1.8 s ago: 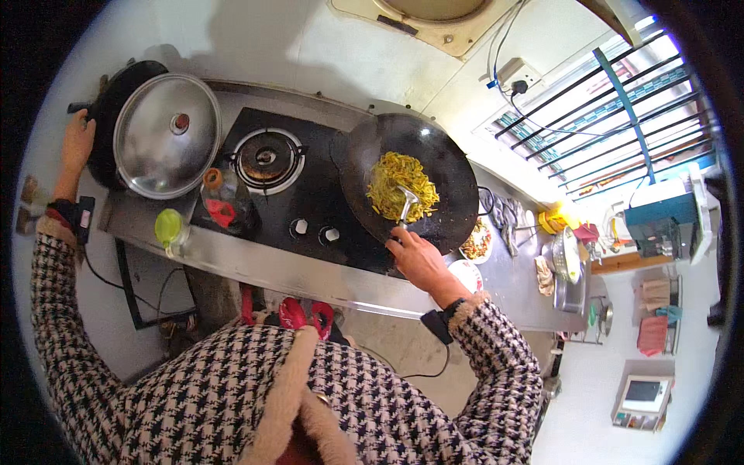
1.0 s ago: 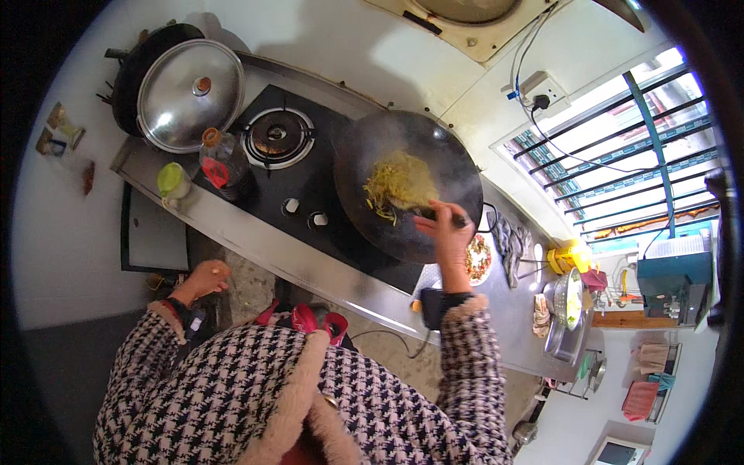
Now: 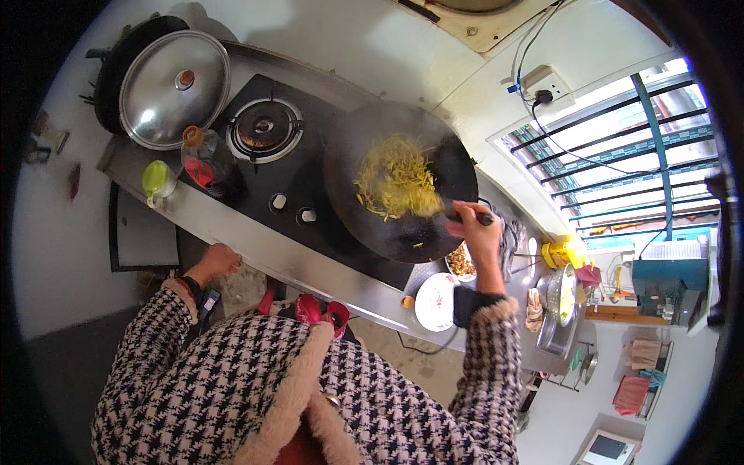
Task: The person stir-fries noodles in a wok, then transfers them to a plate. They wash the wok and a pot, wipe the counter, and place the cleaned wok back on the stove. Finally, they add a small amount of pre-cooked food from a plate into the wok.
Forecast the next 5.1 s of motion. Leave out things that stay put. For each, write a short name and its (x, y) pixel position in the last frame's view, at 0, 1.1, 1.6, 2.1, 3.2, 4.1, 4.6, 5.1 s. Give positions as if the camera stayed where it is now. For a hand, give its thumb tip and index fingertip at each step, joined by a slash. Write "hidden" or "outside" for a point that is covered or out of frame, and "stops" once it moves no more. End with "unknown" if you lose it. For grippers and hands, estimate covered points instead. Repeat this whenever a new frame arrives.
metal spatula with dark handle: (451, 213) (399, 193) (408, 227) (489, 185) (424, 204) (473, 214) (468, 216) (442, 172)
yellow noodles: (396, 178) (382, 181) (389, 182) (398, 177) (399, 174) (410, 190) (420, 187) (423, 188)
left hand: (239, 259)/(236, 266) (240, 254)/(241, 261) (240, 254)/(239, 260) (241, 251)/(240, 257) (244, 249)/(241, 257) (314, 259)/(308, 269) (308, 268)/(305, 278) (306, 269)/(304, 278)
right hand: (463, 205)/(456, 203) (416, 239)/(402, 235) (417, 276)/(409, 269) (505, 185)/(501, 180) (424, 237)/(418, 221) (495, 185)/(486, 195) (512, 197)/(497, 201) (481, 176)/(467, 174)

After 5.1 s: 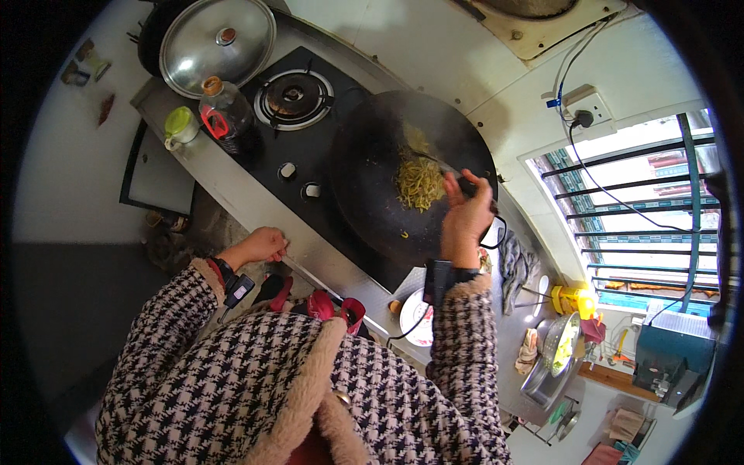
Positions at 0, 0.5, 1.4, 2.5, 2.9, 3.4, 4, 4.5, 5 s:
metal spatula with dark handle: (444, 166) (471, 211) (444, 167) (458, 221) (424, 225) (459, 222) (504, 224) (456, 220) (456, 222)
yellow noodles: (418, 178) (426, 175) (406, 168) (423, 168) (419, 176) (410, 178) stops
left hand: (286, 241)/(281, 250) (303, 208)/(304, 194) (322, 195)/(313, 190) (312, 204)/(309, 187) (331, 204)/(338, 195) (465, 238)/(466, 257) (439, 192)/(458, 219) (438, 186)/(464, 224) (442, 204)/(448, 225)
right hand: (485, 178)/(471, 174) (492, 198)/(485, 201) (447, 174)/(444, 165) (454, 259)/(447, 250) (417, 277)/(415, 273) (441, 280)/(457, 263) (464, 280)/(457, 284) (447, 266)/(431, 280) (462, 267)/(438, 272)

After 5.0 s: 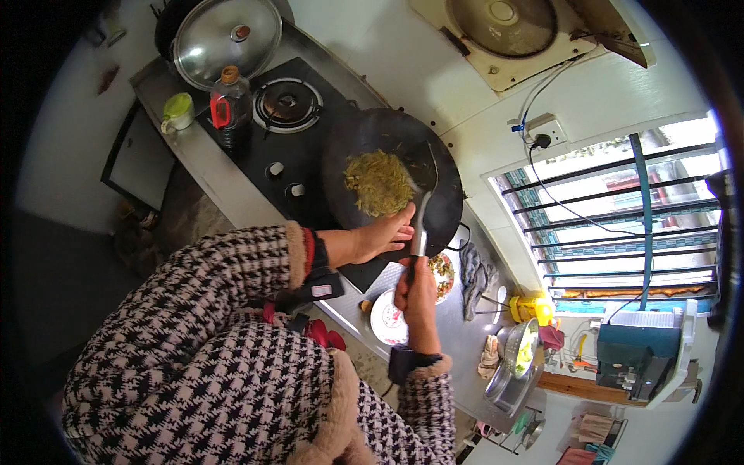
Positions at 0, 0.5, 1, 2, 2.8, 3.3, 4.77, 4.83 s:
metal spatula with dark handle: (420, 221) (436, 249) (411, 193) (421, 205) (413, 224) (417, 226) (425, 242) (419, 243)
yellow noodles: (379, 183) (379, 183) (379, 180) (390, 191) (389, 189) (387, 189) (400, 178) (400, 178)
left hand: (409, 204)/(411, 226) (253, 233)/(249, 247) (249, 232)/(247, 238) stops
right hand: (426, 260)/(404, 266) (477, 248)/(468, 241) (434, 220)/(442, 214) (422, 223)/(421, 233) (421, 251)/(421, 262) (426, 252)/(430, 260) (458, 259)/(457, 249) (447, 255)/(444, 246)

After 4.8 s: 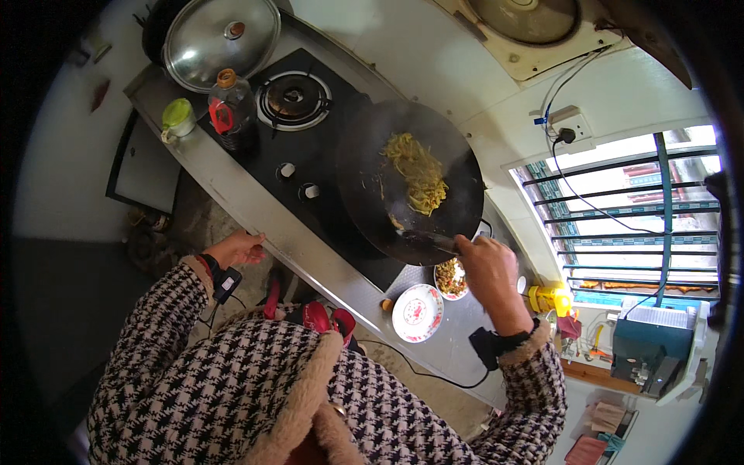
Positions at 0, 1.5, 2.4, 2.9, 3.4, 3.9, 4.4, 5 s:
metal spatula with dark handle: (438, 241) (438, 201) (440, 193) (435, 187) (450, 188) (401, 159) (467, 190) (398, 192)
white plate with red floral pattern: (417, 313) (417, 313) (417, 313) (414, 320) (407, 330) (380, 277) (376, 219) (380, 223)
yellow noodles: (416, 173) (396, 162) (390, 171) (387, 173) (382, 173) (379, 157) (382, 156) (386, 162)
left hand: (265, 234)/(265, 240) (261, 234)/(258, 245) (368, 288)/(366, 286) (371, 287)/(369, 280) (352, 275)/(353, 269) (316, 276)/(319, 270) (321, 270)/(325, 265) (328, 273)/(331, 270)
right hand: (468, 253)/(464, 243) (459, 225)/(460, 225) (463, 218)/(453, 206) (454, 202)/(443, 190) (458, 190)/(457, 193) (412, 170)/(408, 157) (476, 190)/(476, 183) (407, 226)/(401, 214)

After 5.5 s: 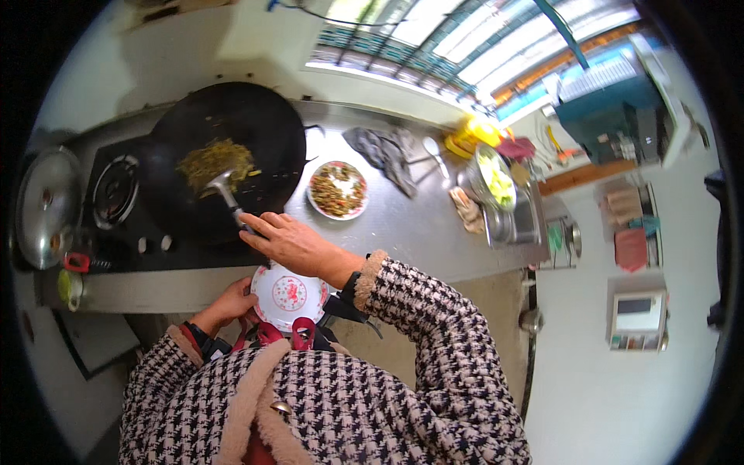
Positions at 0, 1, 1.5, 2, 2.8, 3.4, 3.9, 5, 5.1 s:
metal spatula with dark handle: (231, 203) (351, 160) stops
white plate with red floral pattern: (289, 294) (559, 256) (525, 202) (511, 194) (560, 219) (491, 307) (389, 336) (317, 290) (320, 293)
left hand: (256, 297)/(263, 284) (493, 241)/(487, 238) (463, 215)/(458, 216) (461, 261)/(458, 260) (446, 273)/(444, 272) (418, 301)/(407, 290) (349, 350)/(340, 348) (301, 330)/(297, 327) (302, 331)/(298, 328)
right hand: (273, 250)/(250, 231) (513, 260)/(506, 260) (517, 207)/(514, 208) (497, 203)/(492, 202) (565, 207)/(567, 209) (431, 256)/(432, 258) (393, 183)/(388, 184) (419, 162)/(424, 150) (412, 154)/(418, 137)

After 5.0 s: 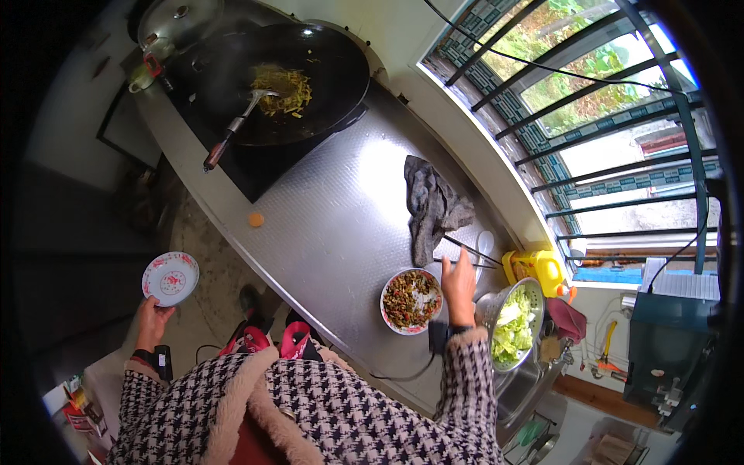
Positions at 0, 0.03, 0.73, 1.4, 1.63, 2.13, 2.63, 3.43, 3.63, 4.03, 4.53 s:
metal spatula with dark handle: (238, 122) (238, 122) (238, 122) (238, 122) (238, 122) (238, 122) (232, 149) (313, 113) (295, 99) (255, 87) (243, 93)
white plate with red floral pattern: (171, 279) (171, 283) (163, 316) (158, 297) (152, 300) (140, 305) (104, 272) (113, 203) (117, 205) (120, 207) (120, 212)
dark grey cloth: (434, 207) (434, 207) (382, 142) (306, 287) (337, 270) (353, 205) stops
yellow noodles: (281, 90) (281, 90) (281, 90) (281, 90) (281, 90) (281, 90) (281, 90) (197, 99) (154, 102) (129, 110) (125, 111)
left hand: (157, 300)/(160, 295) (156, 301)/(160, 297) (152, 336)/(156, 330) (147, 316)/(151, 309) (143, 311)/(147, 306) (130, 316)/(132, 312) (94, 274)/(91, 269) (92, 212)/(100, 199) (96, 214)/(104, 200) (99, 217)/(107, 204) (99, 222)/(107, 209)
right hand: (440, 265)/(460, 256) (438, 247)/(464, 231) (368, 155)/(372, 136) (323, 300)/(317, 291) (378, 256)/(379, 243) (271, 268)/(268, 259) (198, 206)/(188, 195) (293, 94)/(293, 93) (226, 92)/(227, 86) (187, 76)/(187, 81) (174, 87)/(180, 86)

